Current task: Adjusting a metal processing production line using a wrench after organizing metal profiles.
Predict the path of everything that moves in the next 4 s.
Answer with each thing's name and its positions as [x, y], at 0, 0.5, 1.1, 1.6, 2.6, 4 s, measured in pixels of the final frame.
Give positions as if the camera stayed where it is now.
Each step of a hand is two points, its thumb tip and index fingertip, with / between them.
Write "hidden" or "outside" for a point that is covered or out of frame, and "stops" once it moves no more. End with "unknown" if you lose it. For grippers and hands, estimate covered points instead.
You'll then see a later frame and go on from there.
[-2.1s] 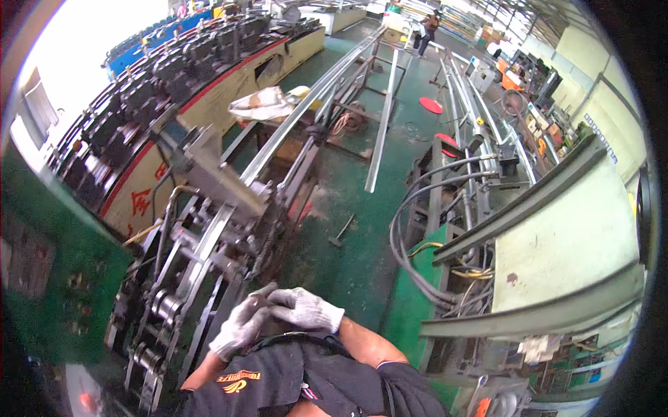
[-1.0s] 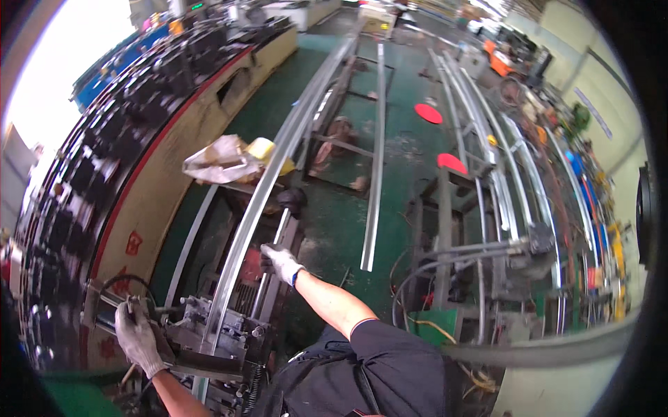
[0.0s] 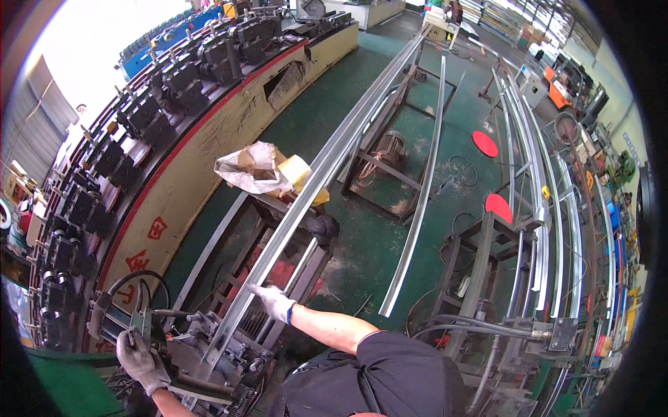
long galvanized steel channel: [334, 151] [371, 146] [411, 180] [398, 240] [430, 232] [400, 254]
left hand: [132, 331]/[134, 337] [169, 269]/[163, 267] [133, 309]/[132, 308] [136, 325]/[133, 323] stops
right hand: [247, 286]/[251, 289] [287, 243]/[288, 252] [380, 284]/[357, 283] [378, 343]/[353, 330] [454, 381]/[423, 383] [349, 358]/[380, 332]

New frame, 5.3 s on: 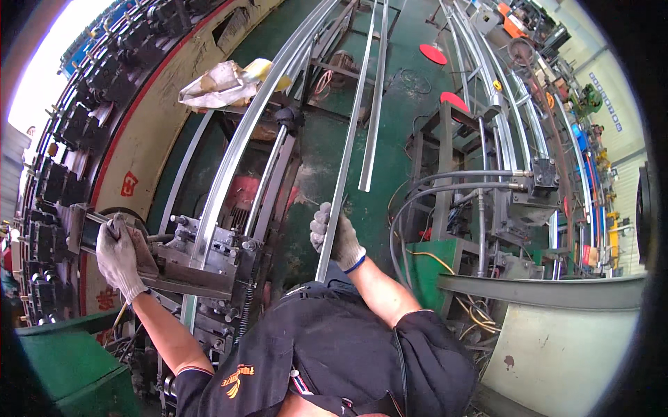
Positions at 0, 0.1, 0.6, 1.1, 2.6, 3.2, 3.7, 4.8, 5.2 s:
long galvanized steel channel: [379, 78] [379, 78] [379, 78] [379, 95] [364, 69] [354, 82] [389, 33] stops
long galvanized steel channel: [355, 115] [355, 116] [367, 92] [366, 105] [356, 76] [351, 90] [336, 183] [383, 29] [383, 29]
left hand: [118, 217]/[114, 227] [118, 216]/[114, 225] [112, 217]/[112, 226] [107, 186]/[100, 194] [95, 268]/[89, 266] [91, 263]/[86, 266] [93, 210]/[92, 222] [82, 245]/[81, 257] [136, 202]/[129, 189]
right hand: [338, 201]/[331, 211] [337, 205]/[330, 214] [348, 179]/[341, 187] [361, 174]/[379, 170] [328, 167]/[333, 168] [328, 186]/[337, 177] [328, 211]/[320, 213] [344, 223]/[346, 222] [367, 206]/[367, 203]

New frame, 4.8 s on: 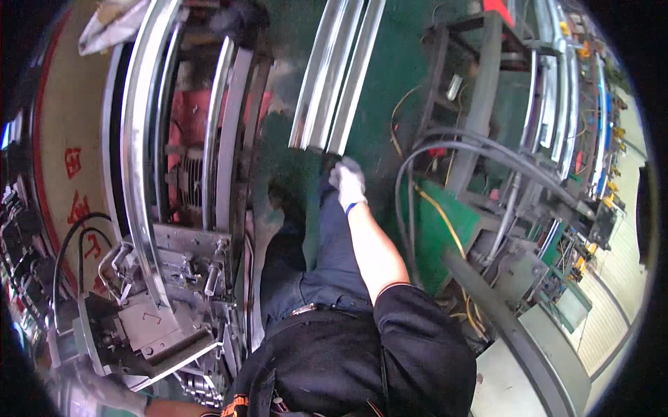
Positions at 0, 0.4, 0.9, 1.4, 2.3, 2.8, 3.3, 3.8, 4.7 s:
long galvanized steel channel: [363, 52] [363, 52] [363, 52] [363, 52] [363, 52] [363, 52] outside outside outside
long galvanized steel channel: [342, 52] [342, 52] [342, 52] [342, 52] [342, 52] [342, 52] [342, 52] [342, 52] outside
open-end wrench: hidden hidden [362, 111] outside outside outside outside outside outside
left hand: [76, 366]/[78, 357] [78, 326]/[63, 318] [369, 119]/[351, 128] outside outside outside outside outside outside
right hand: [339, 163]/[342, 159] [373, 149]/[373, 141] [444, 80]/[440, 75] [475, 75]/[472, 74] [507, 2]/[503, 3] outside unknown

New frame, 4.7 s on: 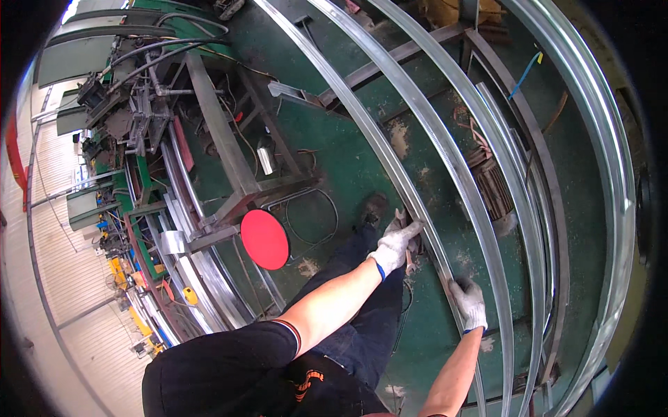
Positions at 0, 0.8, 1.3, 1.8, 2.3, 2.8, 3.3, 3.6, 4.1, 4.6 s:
long galvanized steel channel: [420, 221] [416, 224] [411, 219] [422, 239] [425, 227] [432, 212] [432, 213] [412, 227] [412, 227] [405, 217]
long galvanized steel channel: [426, 219] [421, 222] [418, 217] [435, 229] [433, 222] [434, 210] [434, 211] [415, 225] [415, 225] [405, 217]
long galvanized steel channel: [468, 188] [468, 188] [468, 188] [468, 188] [468, 188] [468, 188] [468, 188] [438, 212] [421, 205] [399, 211]
open-end wrench: [405, 238] [402, 236] [403, 238] [405, 247] [391, 243] [363, 230] stops
left hand: [420, 222]/[420, 218] [416, 216]/[416, 207] [418, 218]/[417, 209] [420, 220]/[420, 217] [411, 226]/[405, 220] [373, 240]/[369, 237] [366, 249]/[361, 245] [368, 247]/[363, 245] stops
right hand: [452, 284]/[454, 280] [450, 282]/[457, 272] [446, 283]/[454, 271] [451, 285]/[464, 272] [444, 291]/[461, 261] [453, 279]/[470, 258] [452, 284]/[474, 263] [456, 283]/[462, 271] [455, 290]/[464, 281] [433, 297]/[452, 280]

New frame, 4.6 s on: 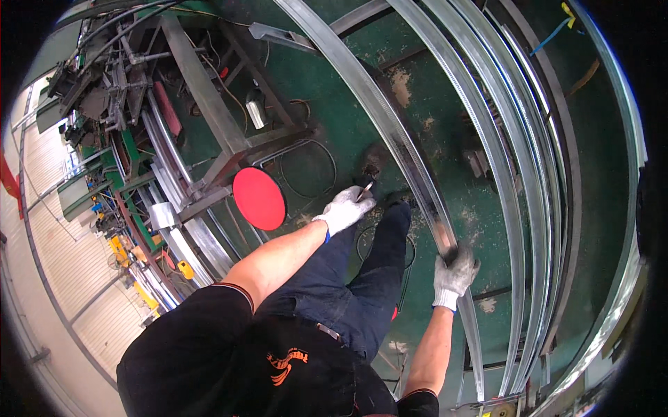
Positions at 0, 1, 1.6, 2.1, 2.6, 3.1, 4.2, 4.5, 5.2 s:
long galvanized steel channel: [413, 172] [425, 152] [427, 178] [436, 190] [433, 188] [436, 191] [398, 160] [405, 190] [384, 160]
long galvanized steel channel: [414, 172] [427, 151] [428, 178] [438, 191] [434, 188] [438, 192] [400, 161] [407, 190] [386, 160]
long galvanized steel channel: [416, 170] [432, 148] [446, 182] [457, 196] [448, 192] [457, 194] [422, 165] [430, 198] [402, 163]
long galvanized steel channel: [495, 151] [495, 151] [505, 148] [500, 158] [483, 166] [486, 170] [413, 162] [417, 191] [398, 160]
long galvanized steel channel: hidden hidden hidden hidden hidden hidden [589, 158] [589, 158] [487, 110]
open-end wrench: [365, 191] [364, 192] [417, 159] [445, 143] [423, 149] [420, 157] [327, 104] [390, 136] [388, 118]
left hand: [372, 202]/[365, 199] [371, 201]/[363, 199] [432, 170]/[427, 153] [459, 159]/[453, 147] [433, 161]/[433, 150] [429, 175]/[429, 148] [375, 122]/[390, 112] [381, 154]/[400, 122] [400, 131]/[398, 126]
right hand: [441, 259]/[462, 242] [457, 260]/[477, 241] [511, 234]/[527, 227] [509, 253]/[520, 247] [487, 254]/[508, 242] [481, 238]/[504, 219] [432, 256]/[448, 246] [461, 253]/[485, 241] [500, 244]/[510, 233]

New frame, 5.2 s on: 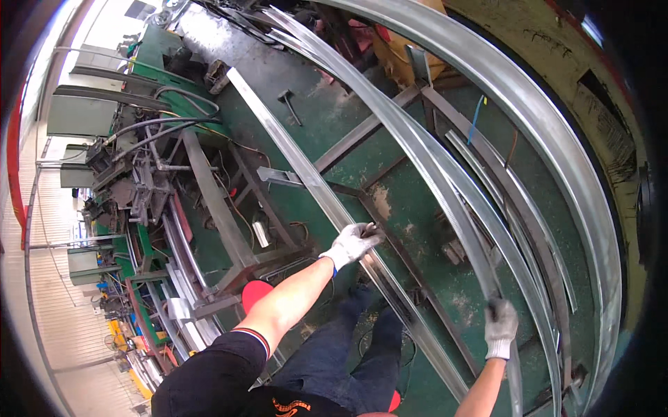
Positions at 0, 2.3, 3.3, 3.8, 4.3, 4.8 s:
long galvanized steel channel: [371, 264] [401, 309] [489, 416] [395, 290] [390, 280] [395, 284]
long galvanized steel channel: [372, 264] [402, 308] [397, 296] [395, 290] [391, 280] [396, 284]
long galvanized steel channel: [374, 263] [403, 307] [398, 295] [396, 289] [392, 279] [398, 282]
long galvanized steel channel: [485, 214] [485, 214] [485, 214] [485, 214] [485, 214] [429, 229]
long galvanized steel channel: [376, 262] [404, 305] [400, 294] [397, 288] [394, 278] [399, 281]
long galvanized steel channel: [451, 203] [428, 290] [423, 303] [433, 272] [407, 245] [425, 230]
open-end wrench: [369, 229] [363, 279] [379, 224] [381, 239] [391, 246] [396, 248]
left hand: [379, 238]/[379, 235] [386, 257]/[387, 245] [378, 249]/[386, 235] [389, 250]/[387, 243] [400, 255]/[400, 256] [402, 256]/[402, 258]
right hand: [485, 312]/[493, 301] [459, 321]/[461, 316] [434, 341]/[446, 319] [449, 316]/[459, 305] [445, 300]/[453, 289] [459, 299]/[477, 276]

